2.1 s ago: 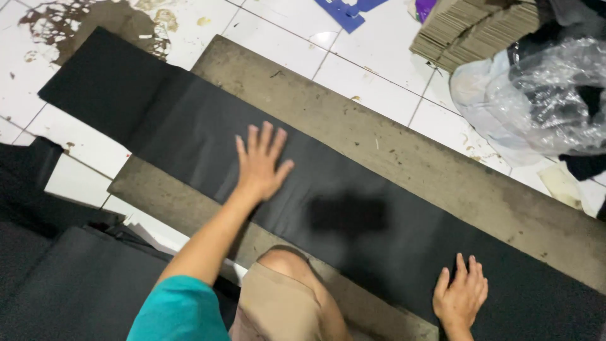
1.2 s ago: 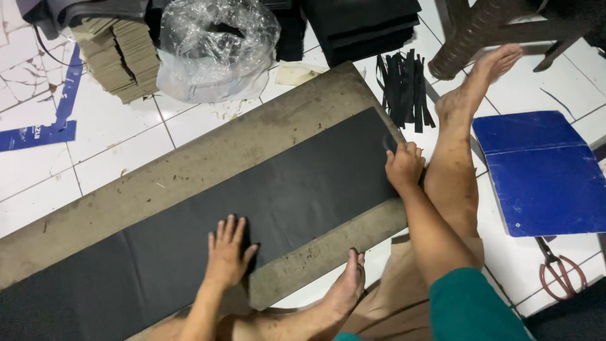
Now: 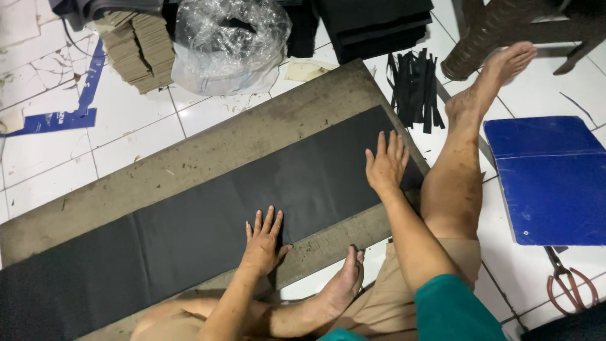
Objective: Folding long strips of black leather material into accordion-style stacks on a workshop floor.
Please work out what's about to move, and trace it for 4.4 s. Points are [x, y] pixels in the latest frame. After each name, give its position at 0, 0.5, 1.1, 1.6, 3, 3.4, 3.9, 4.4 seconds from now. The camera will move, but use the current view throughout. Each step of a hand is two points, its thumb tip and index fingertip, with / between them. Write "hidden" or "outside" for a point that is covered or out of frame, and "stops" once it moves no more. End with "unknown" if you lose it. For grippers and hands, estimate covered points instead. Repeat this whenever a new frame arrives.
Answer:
long black leather strip: outside outside outside outside [225, 246] [232, 243] [215, 214] [250, 200]
left hand: [289, 249]/[280, 213] [271, 242]/[256, 214] outside outside [200, 240]/[205, 229] [201, 245]/[199, 231] [18, 289]/[18, 280] [125, 256]/[113, 260]
right hand: [369, 152]/[384, 137] [336, 159]/[345, 139] [214, 300]/[205, 283] [204, 306]/[199, 291] [215, 247]/[208, 229] [240, 216]/[234, 227] [385, 122]/[385, 124] [378, 142]/[385, 143]

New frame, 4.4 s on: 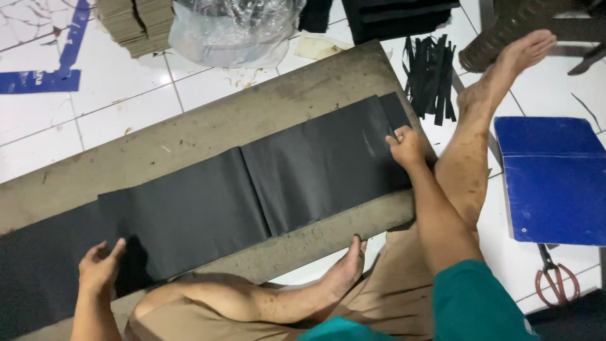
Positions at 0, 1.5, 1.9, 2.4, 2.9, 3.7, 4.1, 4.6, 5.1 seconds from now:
long black leather strip: [254, 191] [273, 193] [273, 192] [273, 191] [269, 194] [273, 189] [259, 188] [244, 183] [193, 198]
left hand: [118, 244]/[104, 247] [145, 251]/[138, 253] [145, 249]/[138, 249] [145, 247]/[137, 246] [134, 256]/[126, 258] [140, 248]/[132, 248] [144, 242]/[133, 243] [145, 255]/[144, 258] [80, 282]/[78, 283]
right hand: [390, 138]/[397, 140] [419, 136]/[417, 132] [415, 135]/[414, 134] [416, 137]/[416, 136] [409, 143]/[412, 137] [405, 141]/[412, 139] [325, 155]/[324, 138] [269, 170]/[268, 157] [268, 170]/[268, 156]

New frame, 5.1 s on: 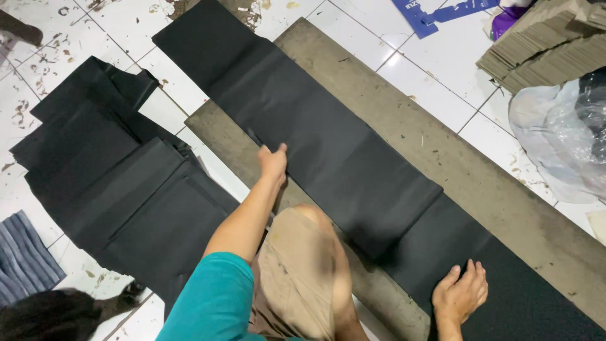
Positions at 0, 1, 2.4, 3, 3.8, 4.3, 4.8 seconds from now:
long black leather strip: [388, 204] [349, 174] [343, 177] [353, 179] stops
left hand: [280, 146]/[276, 142] [240, 108]/[222, 112] [220, 96]/[199, 92] [278, 116]/[265, 96] [271, 99]/[246, 83] [274, 93]/[250, 78] [316, 126]/[303, 100]

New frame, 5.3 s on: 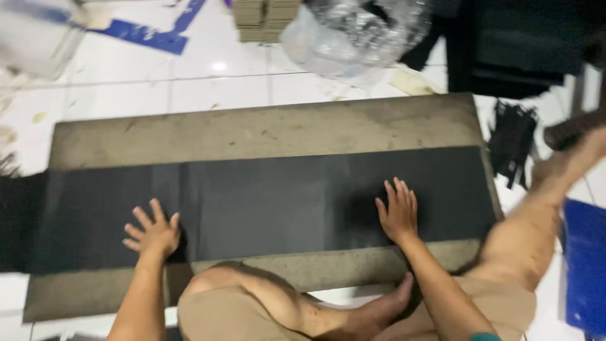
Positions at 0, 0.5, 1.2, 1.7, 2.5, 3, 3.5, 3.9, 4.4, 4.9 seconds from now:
long black leather strip: outside outside outside outside outside outside outside [332, 309] [349, 301] [332, 260]
left hand: [176, 217]/[155, 205] [217, 240]/[199, 209] [204, 237]/[196, 244] [167, 292]/[162, 288] outside outside outside [311, 285]/[305, 249] [370, 292]/[329, 240] [215, 249]/[208, 219]
right hand: [379, 199]/[389, 183] [479, 203]/[490, 201] [378, 204]/[385, 182] [287, 253]/[283, 232] [225, 334]/[206, 315] outside/[206, 322] outside/[190, 325] [308, 289]/[313, 250] [347, 258]/[337, 262] [424, 195]/[417, 199]

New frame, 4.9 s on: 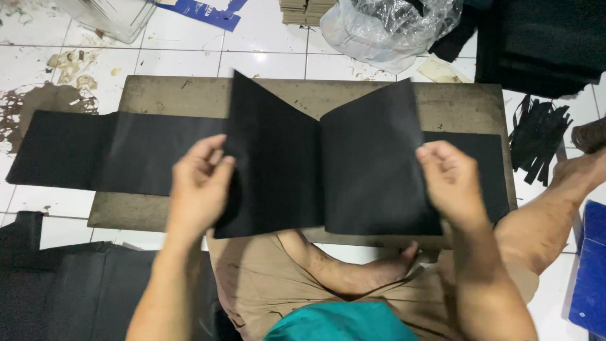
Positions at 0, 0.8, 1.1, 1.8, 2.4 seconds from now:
long black leather strip: [322, 172] [343, 169] [346, 172] [353, 172] [352, 172]
left hand: [228, 165]/[226, 139] [203, 157]/[198, 150] [215, 174]/[207, 170] [223, 174]/[216, 172] [224, 173]/[216, 170]
right hand: [424, 156]/[417, 159] [497, 185]/[497, 187] [506, 190]/[506, 187] [514, 190]/[513, 189] [509, 189]/[511, 188]

